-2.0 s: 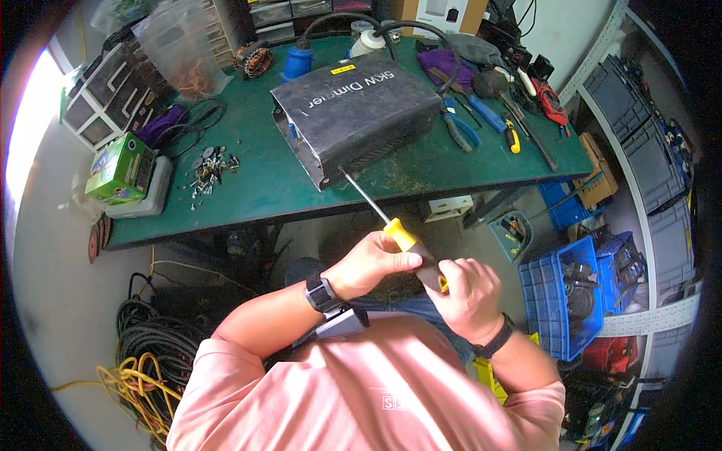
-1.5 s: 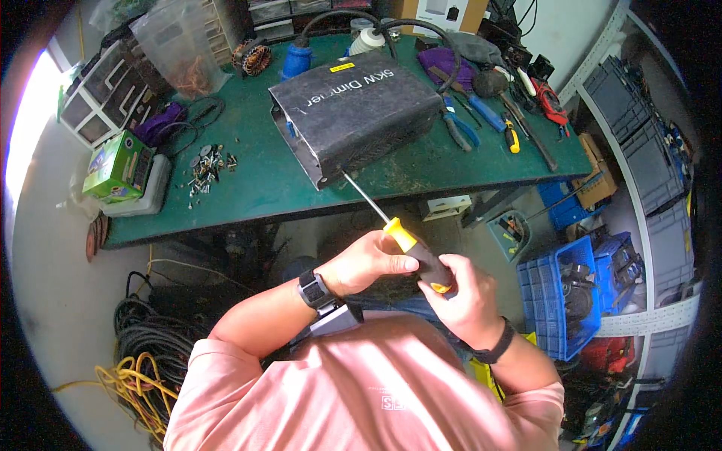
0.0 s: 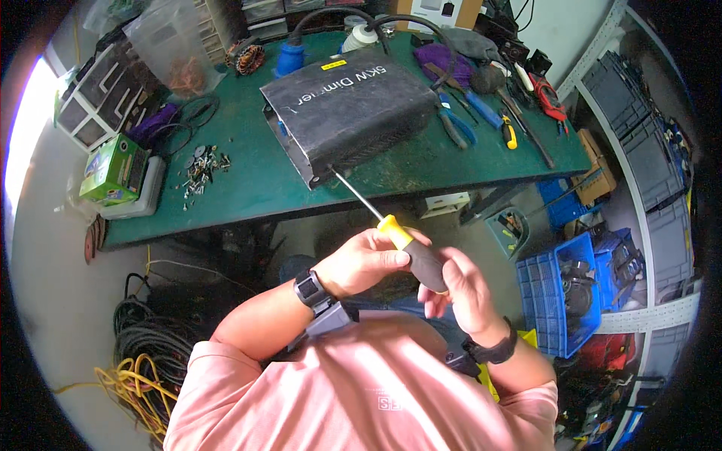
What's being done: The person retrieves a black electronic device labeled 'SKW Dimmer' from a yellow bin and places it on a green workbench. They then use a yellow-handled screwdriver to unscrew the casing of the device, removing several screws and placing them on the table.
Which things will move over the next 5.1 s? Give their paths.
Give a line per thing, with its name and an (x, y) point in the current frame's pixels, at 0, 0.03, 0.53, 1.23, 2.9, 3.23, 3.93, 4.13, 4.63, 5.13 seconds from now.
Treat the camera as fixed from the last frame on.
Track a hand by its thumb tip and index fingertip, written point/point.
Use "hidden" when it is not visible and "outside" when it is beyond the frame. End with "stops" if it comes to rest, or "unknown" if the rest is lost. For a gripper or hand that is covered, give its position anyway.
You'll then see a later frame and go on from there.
yellow and black handled screwdriver: (394, 231) (393, 231) (400, 231) (415, 226) (408, 232) (414, 229) (408, 223) (404, 223) (392, 232) (397, 231)
left hand: (405, 257)/(426, 242) (403, 258)/(426, 241) (424, 256)/(438, 250) (429, 258)/(448, 244) (335, 165)/(357, 159) (330, 165)/(348, 163) (338, 173)/(348, 165) (336, 172)/(346, 164) (356, 188)/(380, 195) (386, 200)/(407, 207)
right hand: (428, 282)/(430, 259) (431, 281)/(425, 263) (422, 284)/(444, 247) (459, 261)/(445, 255) (435, 274)/(442, 240) (434, 270)/(450, 238) (427, 265)/(439, 238) (424, 266)/(435, 239) (425, 278)/(407, 258) (449, 253)/(416, 260)

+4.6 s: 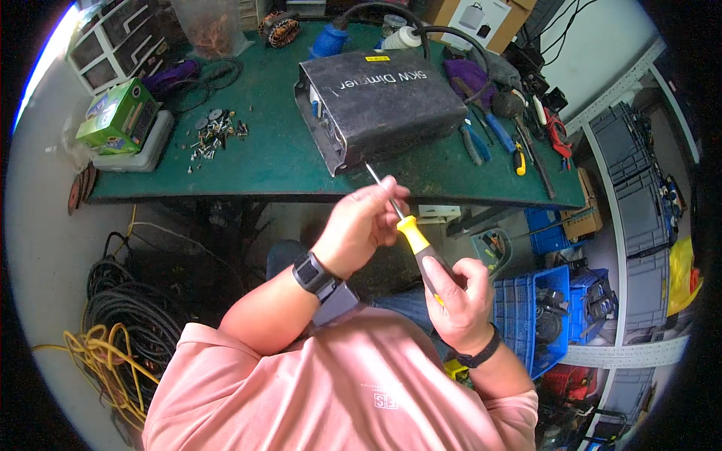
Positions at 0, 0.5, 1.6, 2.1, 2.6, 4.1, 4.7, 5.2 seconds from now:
yellow and black handled screwdriver: (412, 232) (415, 232) (418, 228) (415, 228) (404, 223) (435, 220) stops
left hand: (383, 183)/(403, 194) (412, 200)/(428, 211) (358, 158)/(382, 154) (353, 155)/(374, 154) (347, 152)/(366, 151) (371, 153)/(396, 150) stops
right hand: (433, 281)/(427, 260) (462, 261)/(426, 262) (441, 275)/(451, 245) (435, 275)/(454, 241) (425, 277)/(447, 248) (464, 259)/(485, 229) (453, 266)/(488, 231) (457, 266)/(479, 229)

